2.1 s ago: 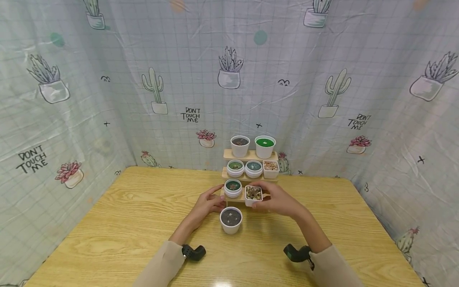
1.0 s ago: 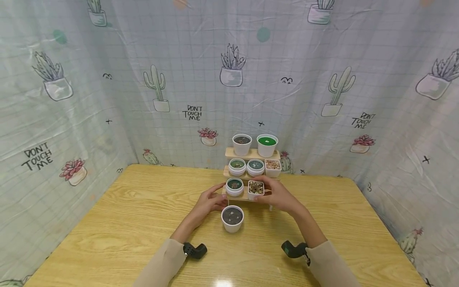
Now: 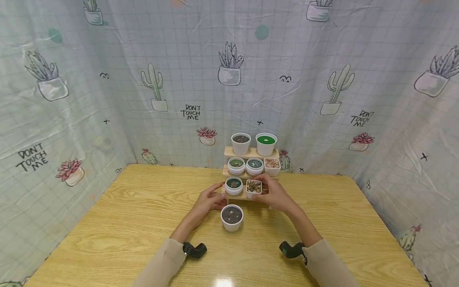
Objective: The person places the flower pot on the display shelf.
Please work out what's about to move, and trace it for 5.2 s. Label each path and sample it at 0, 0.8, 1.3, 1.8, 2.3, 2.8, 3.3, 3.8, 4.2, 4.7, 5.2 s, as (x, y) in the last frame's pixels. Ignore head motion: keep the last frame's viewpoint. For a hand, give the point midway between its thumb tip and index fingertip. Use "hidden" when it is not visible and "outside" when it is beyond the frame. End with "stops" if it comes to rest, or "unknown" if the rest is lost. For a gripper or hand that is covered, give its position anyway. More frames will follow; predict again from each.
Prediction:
right hand: (252, 188) (251, 189) (251, 188) (253, 188) (253, 187) (254, 186) (254, 186) (255, 189) (257, 198) (249, 207) (242, 209)

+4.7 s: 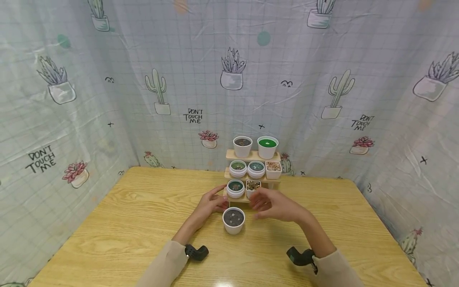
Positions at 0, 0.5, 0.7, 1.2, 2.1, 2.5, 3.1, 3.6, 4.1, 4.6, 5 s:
round white pot with dark gray filling: (234, 220) (234, 220) (234, 220) (234, 220) (230, 220) (230, 220) (232, 220) (233, 219) (237, 216) (250, 213) (263, 208)
right hand: (251, 209) (244, 211) (243, 211) (237, 215) (227, 220) (227, 221) (229, 222) (229, 221) (232, 217) (246, 211) (259, 207)

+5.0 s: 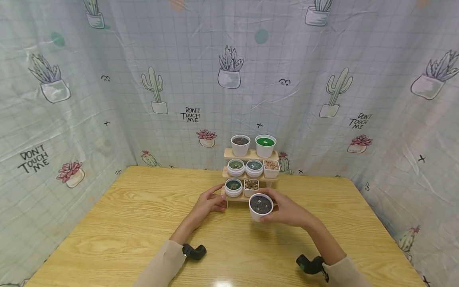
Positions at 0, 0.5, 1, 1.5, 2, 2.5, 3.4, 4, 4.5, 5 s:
round white pot with dark gray filling: (261, 207) (273, 197) (276, 192) (276, 190) (275, 190) (274, 190) stops
right hand: (256, 206) (269, 196) (274, 190) stops

